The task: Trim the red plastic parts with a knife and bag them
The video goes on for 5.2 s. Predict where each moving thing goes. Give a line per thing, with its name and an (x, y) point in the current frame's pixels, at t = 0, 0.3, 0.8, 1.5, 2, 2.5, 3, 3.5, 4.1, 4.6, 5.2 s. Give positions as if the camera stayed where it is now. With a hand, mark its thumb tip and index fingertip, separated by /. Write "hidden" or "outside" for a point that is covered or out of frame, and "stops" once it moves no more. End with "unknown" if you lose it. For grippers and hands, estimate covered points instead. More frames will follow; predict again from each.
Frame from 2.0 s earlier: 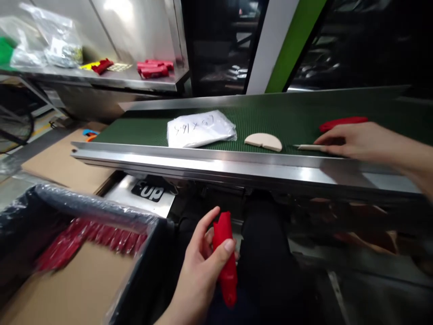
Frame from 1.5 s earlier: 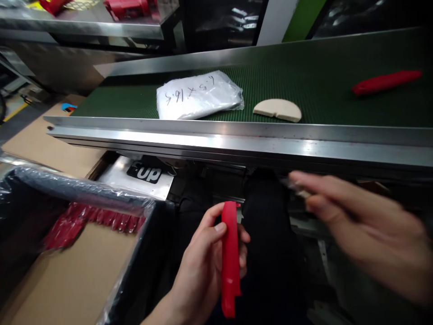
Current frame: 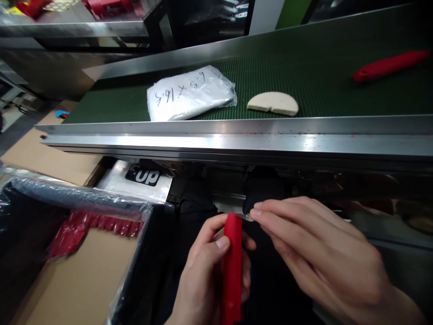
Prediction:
red plastic housing shell: (233, 269) (232, 271) (222, 258) (215, 255) (220, 265) (223, 267) (223, 272) (225, 275) (236, 263) (230, 274) (233, 281)
craft knife with cream handle: (288, 219) (290, 224) (282, 251) (288, 243) (287, 225) (297, 224) (300, 225) (299, 226) (293, 232) (285, 216) (307, 218)
left hand: (227, 232)/(239, 222) (227, 232)/(239, 222) (220, 220)/(229, 209) (226, 222)/(218, 204) (247, 251)/(228, 226) (248, 253)/(233, 227) (243, 249)/(243, 235) (243, 262)/(252, 235) (259, 254)/(244, 230) (240, 238)/(247, 225) (232, 235)/(260, 233)
right hand: (278, 230)/(254, 219) (277, 237)/(254, 225) (267, 261)/(239, 251) (284, 249)/(260, 237) (280, 234)/(251, 221) (284, 233)/(257, 219) (285, 237)/(262, 222) (279, 233)/(258, 218) (258, 225)/(256, 238) (268, 226)/(263, 203) (276, 234)/(256, 225)

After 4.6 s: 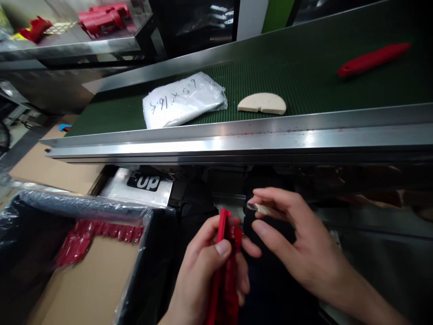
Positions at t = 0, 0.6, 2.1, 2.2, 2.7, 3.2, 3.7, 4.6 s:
red plastic housing shell: (223, 271) (223, 276) (228, 216) (230, 215) (239, 226) (245, 233) (243, 236) (249, 215)
craft knife with cream handle: (267, 211) (285, 212) (305, 261) (312, 260) (305, 253) (312, 260) (312, 277) (320, 227)
left hand: (231, 235)/(240, 223) (223, 233)/(249, 230) (203, 209)/(205, 204) (203, 209)/(206, 203) (227, 215)/(241, 224) (232, 219)/(248, 231) (232, 221)/(245, 233) (225, 215)/(235, 219)
right hand: (260, 223)/(253, 201) (267, 230)/(247, 223) (266, 242)/(262, 221) (268, 238)/(268, 215) (259, 237)/(255, 213) (263, 244)/(252, 218) (261, 253)/(250, 229) (287, 211)/(282, 200)

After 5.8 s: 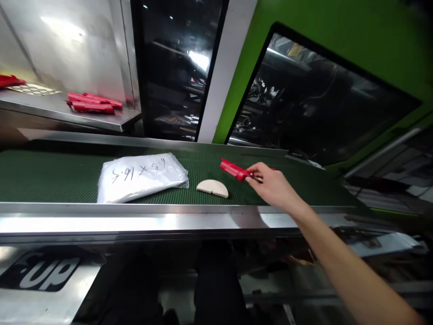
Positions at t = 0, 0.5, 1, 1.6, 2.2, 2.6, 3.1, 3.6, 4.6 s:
red plastic housing shell: hidden hidden (208, 305) (178, 288) outside outside outside outside outside
craft knife with cream handle: (260, 180) (274, 175) (264, 282) (227, 309) (210, 314) (215, 309) (218, 312) (220, 312) outside
right hand: (247, 178)/(247, 174) (253, 176)/(254, 173) (240, 274)/(229, 259) (196, 303)/(203, 300) (205, 323)/(192, 307) outside/(187, 315) outside/(188, 321) outside/(189, 318) outside

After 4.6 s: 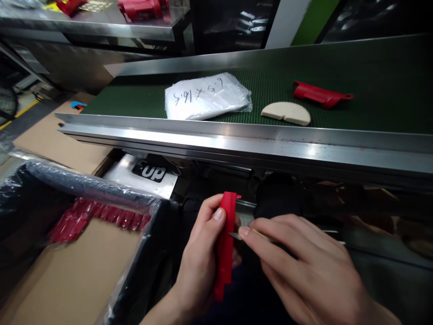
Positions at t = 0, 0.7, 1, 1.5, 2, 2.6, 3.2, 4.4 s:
red plastic housing shell: (225, 245) (215, 219) (226, 243) (235, 248) (240, 251) (247, 252) (248, 263) (247, 277)
craft knife with cream handle: (284, 240) (289, 250) (297, 208) (303, 213) (353, 193) (300, 217) (309, 222) (315, 218)
left hand: (223, 206)/(230, 202) (220, 191)/(221, 190) (253, 228)/(231, 206) (261, 235)/(241, 214) (263, 240)/(250, 222) (252, 238)/(267, 222) (249, 229)/(273, 226) (245, 231)/(277, 248)
right hand: (267, 250)/(241, 237) (283, 263)/(254, 253) (287, 226)/(264, 207) (287, 227)/(267, 210) (315, 206)/(308, 182) (292, 229)/(276, 211) (301, 237)/(280, 220) (298, 240)/(281, 229)

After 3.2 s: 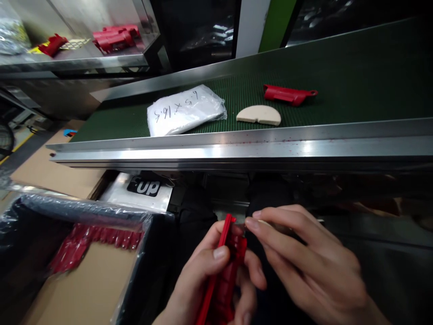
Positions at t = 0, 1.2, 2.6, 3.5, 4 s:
red plastic housing shell: (222, 274) (221, 288) (207, 231) (195, 222) (210, 211)
craft knife with cream handle: (277, 224) (284, 220) (233, 278) (216, 257) (259, 243)
left hand: (224, 238)/(247, 232) (220, 241)/(250, 255) (196, 198)/(213, 190) (185, 193)/(199, 187) (190, 204)/(191, 198)
right hand: (274, 239)/(249, 226) (273, 243)/(251, 234) (247, 284)/(221, 284) (238, 271)/(222, 250) (240, 232)/(236, 220)

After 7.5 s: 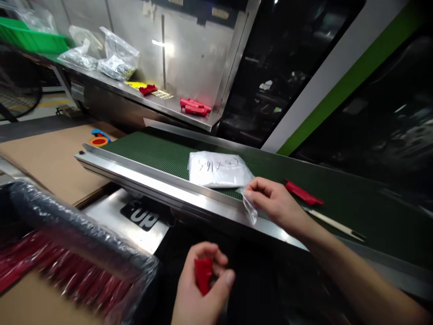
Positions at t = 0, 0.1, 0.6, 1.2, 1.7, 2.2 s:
red plastic housing shell: (204, 275) (215, 278) (222, 303) (238, 300) (278, 308) (264, 309)
small clear plastic bag: (249, 205) (244, 219) (265, 264) (257, 300) (262, 280) (253, 271)
left hand: (233, 268)/(216, 252) (245, 268)/(221, 245) (246, 287)/(229, 278) (245, 303)/(242, 273) (233, 278)/(229, 280) (232, 279)/(229, 282)
right hand: (243, 191)/(246, 199) (238, 224)/(241, 231) (249, 294)/(246, 292) (267, 309)/(264, 296) outside outside

